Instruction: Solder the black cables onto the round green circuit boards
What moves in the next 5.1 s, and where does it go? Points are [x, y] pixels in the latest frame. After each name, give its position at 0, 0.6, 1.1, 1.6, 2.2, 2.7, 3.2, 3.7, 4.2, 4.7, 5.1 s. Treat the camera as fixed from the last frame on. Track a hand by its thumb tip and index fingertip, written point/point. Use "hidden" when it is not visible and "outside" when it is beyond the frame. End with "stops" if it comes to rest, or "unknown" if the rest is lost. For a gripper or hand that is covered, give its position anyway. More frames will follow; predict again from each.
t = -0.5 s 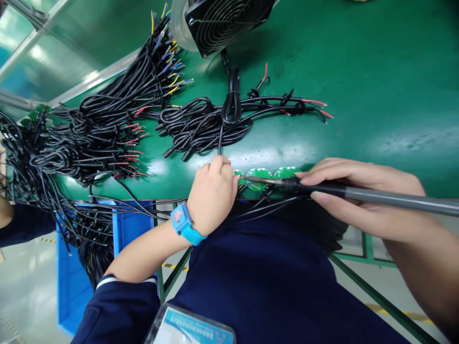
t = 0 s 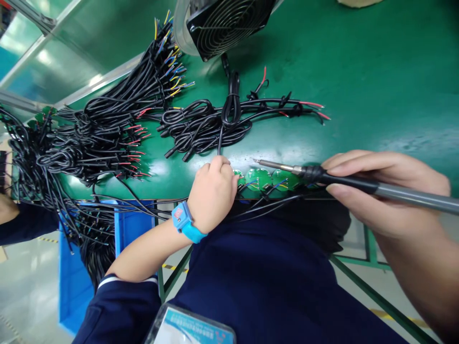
soldering iron: [362, 185] [414, 175] outside outside [450, 177] [397, 174] [392, 177] [392, 176] [390, 176] outside [399, 175]
coiled black cable: [231, 109] [231, 108] [238, 86] hidden hidden hidden hidden hidden hidden hidden hidden
coiled black cable: hidden hidden hidden [229, 119] [228, 133] stops
left hand: [235, 176]/[232, 178] [236, 176]/[233, 177] [272, 133]/[268, 134] [314, 112]/[305, 112] [264, 179]/[262, 183] [262, 178]/[256, 184] stops
right hand: [319, 188]/[332, 176] [371, 174]/[392, 163] [441, 162]/outside outside [391, 174]/[388, 168] [348, 173]/[340, 170] [347, 176]/[343, 173] [350, 176]/[348, 174] [347, 177]/[344, 175] [440, 161]/[445, 151] [350, 175]/[343, 172]

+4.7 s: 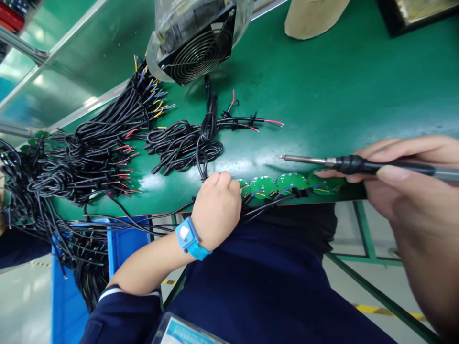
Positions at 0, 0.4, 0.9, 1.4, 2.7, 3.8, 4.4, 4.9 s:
soldering iron: [391, 169] [347, 183] [394, 176] [419, 164] [392, 174] [389, 171] [400, 171] [393, 174]
coiled black cable: hidden hidden hidden [203, 141] [207, 156] stops
left hand: [240, 189]/[235, 196] [240, 189]/[235, 195] [239, 189]/[234, 195] [265, 132]/[264, 134] [269, 184]/[257, 188] stops
right hand: [369, 172]/[374, 162] [310, 184]/[306, 182] [360, 171]/[363, 164] [371, 154]/[380, 142] [351, 177]/[345, 177] [354, 175]/[351, 173] [362, 172]/[361, 171] [354, 176]/[352, 175]

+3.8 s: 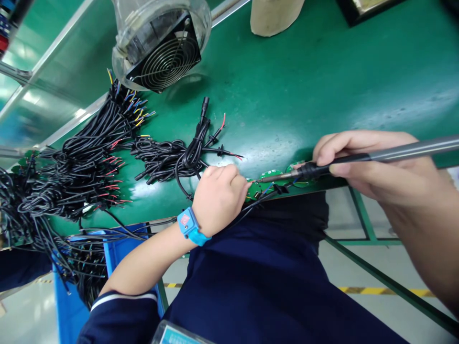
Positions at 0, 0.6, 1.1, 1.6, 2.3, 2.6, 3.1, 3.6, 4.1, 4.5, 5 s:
soldering iron: [351, 161] [358, 160] [354, 163] [351, 164] [362, 157] [357, 158] [352, 160] [362, 161] [412, 143] [400, 155] [422, 163]
coiled black cable: hidden hidden hidden hidden hidden hidden hidden hidden hidden [167, 159] [188, 169]
left hand: [251, 184]/[241, 189] [250, 182]/[239, 188] [250, 182]/[239, 188] [250, 182]/[239, 188] [251, 183]/[240, 189] [253, 186]/[241, 192] [253, 185]/[244, 193] [249, 182]/[246, 192] [251, 185]/[246, 189] [234, 156]/[233, 154] [280, 175]/[273, 181]
right hand: [322, 167]/[320, 165] [327, 163]/[327, 163] [321, 168]/[321, 167] [320, 169]/[318, 169] [333, 162]/[330, 161] [326, 162]/[326, 163] [321, 168]/[318, 166] [330, 167]/[325, 166] [386, 147]/[389, 137] [355, 160]/[363, 142] [353, 162]/[367, 154]

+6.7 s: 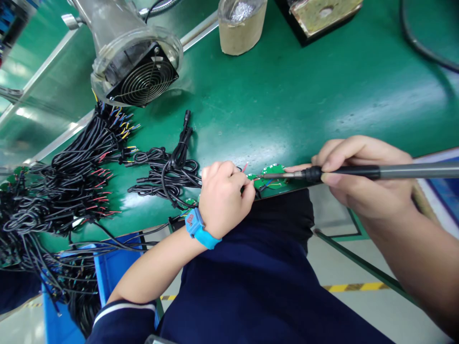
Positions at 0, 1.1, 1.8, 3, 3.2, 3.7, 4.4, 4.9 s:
soldering iron: [362, 172] [370, 170] [373, 167] [428, 159] [424, 159] [431, 159] [441, 158] [438, 167]
coiled black cable: [149, 156] [149, 156] [178, 157] [187, 154] stops
left hand: [252, 181]/[246, 190] [246, 178]/[242, 189] [268, 166]/[267, 166] [283, 173]/[282, 172] [281, 172]/[281, 172] [279, 173]/[280, 171] [280, 172]/[276, 178] [277, 169]/[273, 177]
right hand: [318, 175]/[327, 172] [324, 166]/[337, 162] [320, 154]/[338, 146] [361, 162]/[366, 160] [362, 162]/[366, 161] unknown

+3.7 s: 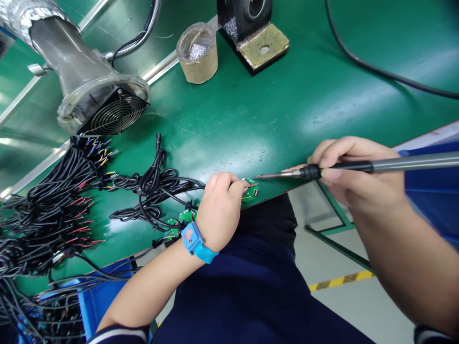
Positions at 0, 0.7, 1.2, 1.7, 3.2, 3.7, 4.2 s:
soldering iron: [349, 171] [356, 171] [352, 180] [359, 181] hidden hidden outside

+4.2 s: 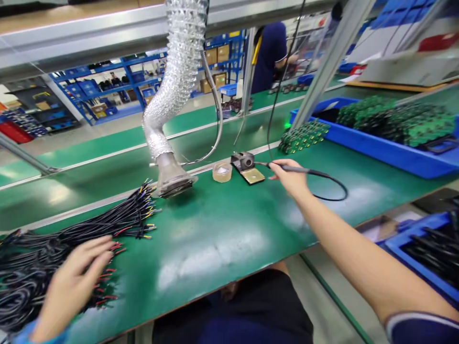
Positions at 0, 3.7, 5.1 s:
soldering iron: [288, 168] [256, 172] [256, 172]
stack of green circuit board panels: hidden [336, 210] [310, 212]
left hand: [112, 258]/[115, 248] [212, 242]/[214, 232] [195, 240]/[205, 253]
right hand: [271, 161]/[271, 162] [321, 195]/[333, 197] [205, 245]/[210, 257]

